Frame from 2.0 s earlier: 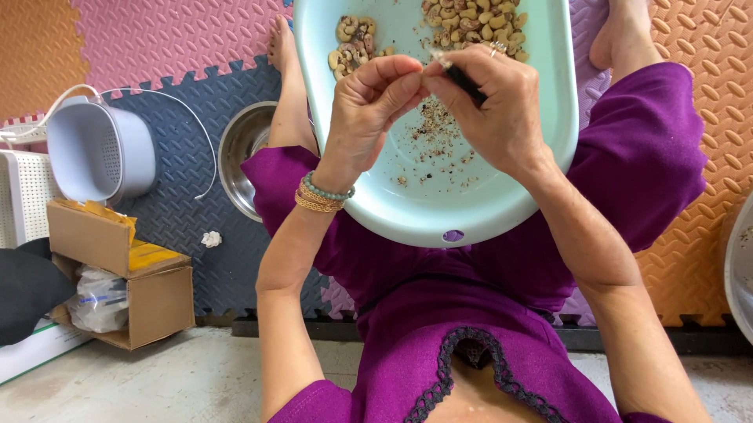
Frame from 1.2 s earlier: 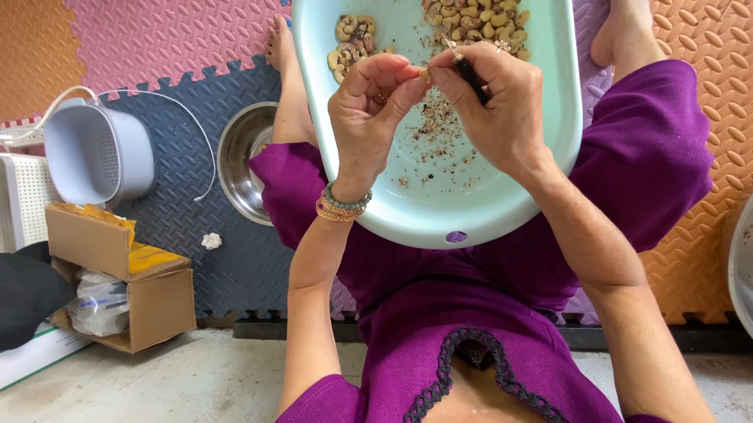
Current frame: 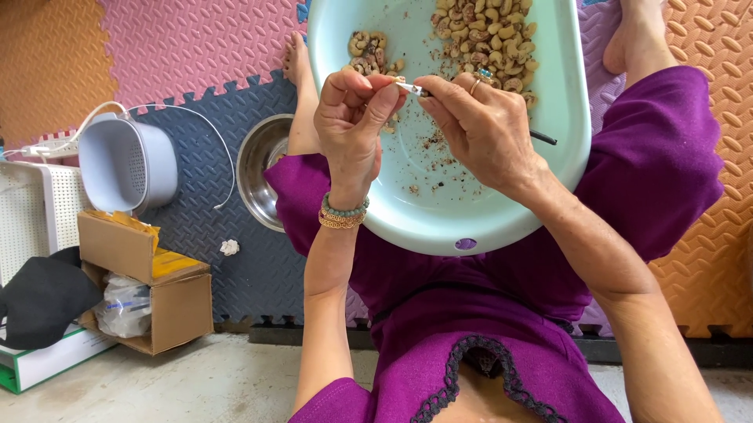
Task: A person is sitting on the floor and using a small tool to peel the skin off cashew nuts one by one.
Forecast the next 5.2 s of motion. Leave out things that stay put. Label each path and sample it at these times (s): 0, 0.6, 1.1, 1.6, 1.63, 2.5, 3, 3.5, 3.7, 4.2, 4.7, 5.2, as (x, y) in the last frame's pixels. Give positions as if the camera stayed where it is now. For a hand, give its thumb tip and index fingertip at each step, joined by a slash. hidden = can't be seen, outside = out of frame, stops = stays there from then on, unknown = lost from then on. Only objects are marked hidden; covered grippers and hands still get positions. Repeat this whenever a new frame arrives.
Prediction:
small black-handled peeling knife: (468, 110) (467, 111) (469, 110) (464, 105) (465, 103) (471, 109) (476, 110) (475, 107) (476, 111) (474, 108) (475, 108) (480, 99)
cashew nut: (399, 82) (399, 84) (401, 83) (403, 88) (404, 88) (406, 84) (407, 86) (406, 89) (406, 87) (401, 73) (410, 76) (429, 91)
left hand: (392, 97)/(369, 87) (389, 101)/(366, 85) (392, 100)/(366, 87) (390, 100)/(369, 80) (391, 100)/(371, 81) (400, 100)/(393, 80) (398, 100)/(394, 83) (400, 102)/(395, 87) (399, 99)/(396, 69) (391, 88)/(392, 65) (396, 90)/(397, 68) (412, 99)/(411, 78)
right hand: (424, 99)/(420, 81) (426, 99)/(422, 84) (425, 100)/(423, 86) (429, 91)/(428, 78) (426, 94)/(427, 74) (430, 99)/(426, 86) (430, 101)/(429, 89) (435, 93)/(433, 85) (435, 102)/(433, 91) (431, 95)/(427, 80) (431, 92)/(429, 78) (440, 78)/(438, 68)

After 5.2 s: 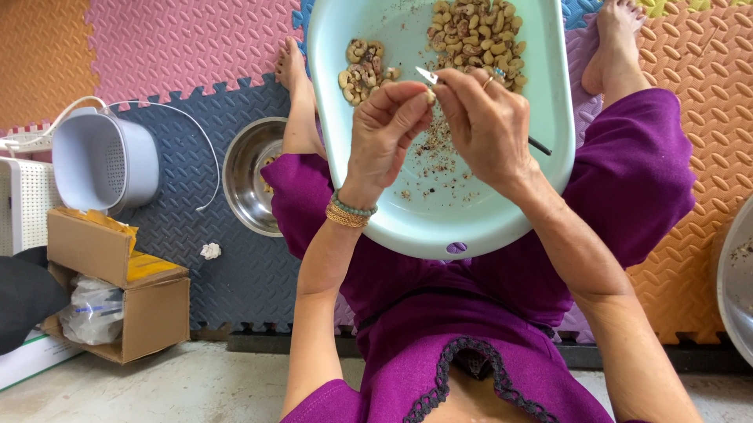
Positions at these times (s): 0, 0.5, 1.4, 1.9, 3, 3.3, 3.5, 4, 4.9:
small black-handled peeling knife: (476, 107) (470, 114) (472, 116) (469, 117) (468, 96) (471, 94) (470, 96) (456, 105) (470, 92)
cashew nut: (429, 96) (411, 83) (413, 85) (412, 86) (439, 78) (438, 78) (440, 75) (397, 66) (431, 60)
left hand: (412, 104)/(413, 84) (400, 95)/(400, 74) (402, 97)/(402, 80) (402, 98)/(401, 82) (415, 99)/(420, 74) (421, 101)/(426, 77) (418, 94)/(425, 71) (387, 79)/(395, 57) (414, 73)/(423, 48)
right hand: (440, 85)/(438, 75) (430, 98)/(427, 86) (430, 97)/(432, 87) (428, 98)/(429, 86) (437, 92)/(442, 77) (445, 93)/(447, 76) (444, 90)/(443, 72) (423, 88)/(413, 70) (443, 78)/(436, 63)

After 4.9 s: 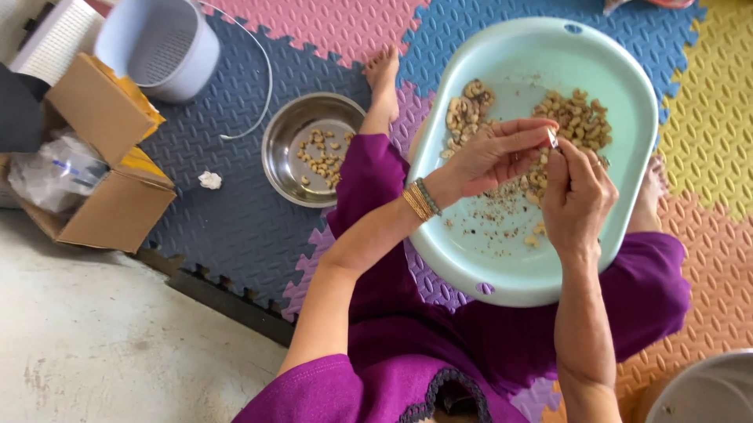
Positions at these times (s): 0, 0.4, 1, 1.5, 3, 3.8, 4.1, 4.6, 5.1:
small black-handled peeling knife: (569, 174) (567, 171) (570, 171) (575, 172) (582, 169) (576, 161) (578, 151) (573, 181) (569, 197)
cashew nut: (552, 134) (549, 128) (553, 128) (536, 123) hidden hidden hidden hidden hidden
cashew nut: hidden hidden hidden hidden hidden hidden (558, 122) (538, 139) (534, 139)
left hand: (534, 136)/(549, 123) (532, 132)/(547, 120) (532, 135)/(547, 122) (520, 123)/(537, 115) (438, 90)/(440, 80) (484, 103)/(491, 101) (545, 138)/(561, 112) (519, 140)/(540, 116) (517, 155)/(539, 121)
right hand: (554, 152)/(556, 139) (553, 145)/(553, 133) (557, 142)/(556, 132) (556, 147)/(561, 129) (565, 145)/(573, 135) (557, 145)/(567, 135) (551, 131)/(570, 116) (557, 165)/(559, 148) (538, 176)/(544, 157)

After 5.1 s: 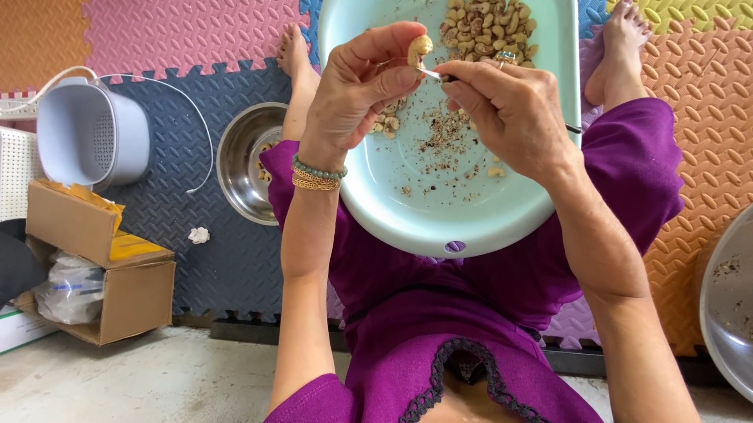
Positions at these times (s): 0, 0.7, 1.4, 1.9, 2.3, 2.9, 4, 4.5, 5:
small black-handled peeling knife: (492, 96) (489, 92) (489, 94) (494, 87) (489, 92) (487, 55) (505, 130) (516, 121) (473, 68)
cashew nut: (418, 52) (420, 56) (421, 62) (420, 55) (413, 59) (453, 55) hidden hidden hidden
left hand: (410, 80)/(411, 28) (406, 84)/(413, 36) (405, 85)/(416, 40) (407, 78)/(413, 31) (397, 79)/(407, 32) (433, 87)/(444, 50) (252, 111)/(248, 90) (365, 63)/(367, 70) (427, 70)/(433, 47)
right hand: (448, 90)/(441, 66) (442, 89)/(438, 67) (443, 89)/(438, 73) (444, 71)/(443, 51) (457, 76)/(446, 58) (457, 64)/(458, 56) (485, 52)/(481, 63) (483, 56)/(480, 75) (433, 64)/(439, 49)

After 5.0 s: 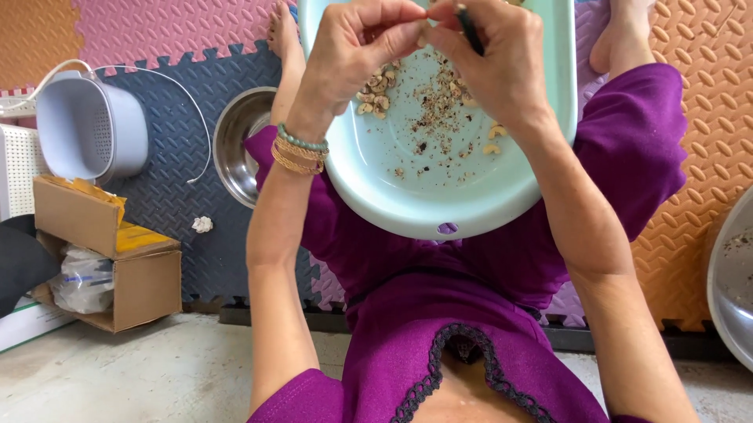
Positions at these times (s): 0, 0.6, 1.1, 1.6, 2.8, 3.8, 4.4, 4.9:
small black-handled peeling knife: (471, 33) (481, 44) (477, 75) (482, 76) (475, 79) stops
cashew nut: (424, 34) (419, 41) (400, 48) (401, 51) (398, 45) (399, 45) (397, 37) (403, 38)
left hand: (419, 39)/(425, 12) (426, 68)/(417, 25) (408, 78)/(395, 31) (407, 81)/(400, 40) (402, 76)/(397, 27) (406, 75)/(398, 32) (403, 63)/(393, 25) (409, 63)/(393, 42)
right hand: (426, 32)/(432, 14) (433, 46)/(432, 34) (429, 70)/(424, 54) (426, 72)/(423, 56) (429, 67)/(424, 52) (429, 62)/(422, 55) (430, 62)/(420, 53) (427, 60)/(424, 46)

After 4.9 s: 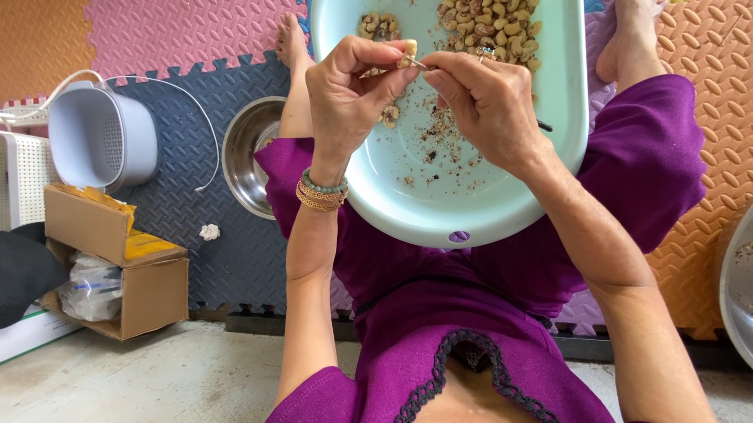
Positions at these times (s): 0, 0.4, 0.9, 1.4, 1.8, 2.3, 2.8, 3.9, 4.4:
small black-handled peeling knife: (475, 92) (477, 88) (497, 85) (472, 64) (465, 48) (478, 48) (492, 47) (485, 52) (479, 56)
cashew nut: (407, 54) (410, 48) (412, 45) (407, 47) (424, 55) (276, 99) hidden hidden hidden
cashew nut: hidden hidden hidden hidden hidden hidden hidden (419, 64) (435, 47)
left hand: (413, 78)/(397, 58) (416, 74)/(384, 47) (416, 74)/(387, 39) (388, 51)/(407, 34) (405, 57)/(423, 61) (278, 110)/(271, 90) (347, 86)/(352, 62) (421, 61)/(423, 49) (436, 76)/(433, 24)
right hand: (430, 75)/(427, 61) (428, 70)/(430, 56) (433, 58)/(435, 38) (429, 65)/(440, 20) (437, 61)/(438, 53) (476, 41)/(469, 34) (457, 46)/(456, 49) (448, 50)/(451, 35) (436, 66)/(443, 40)

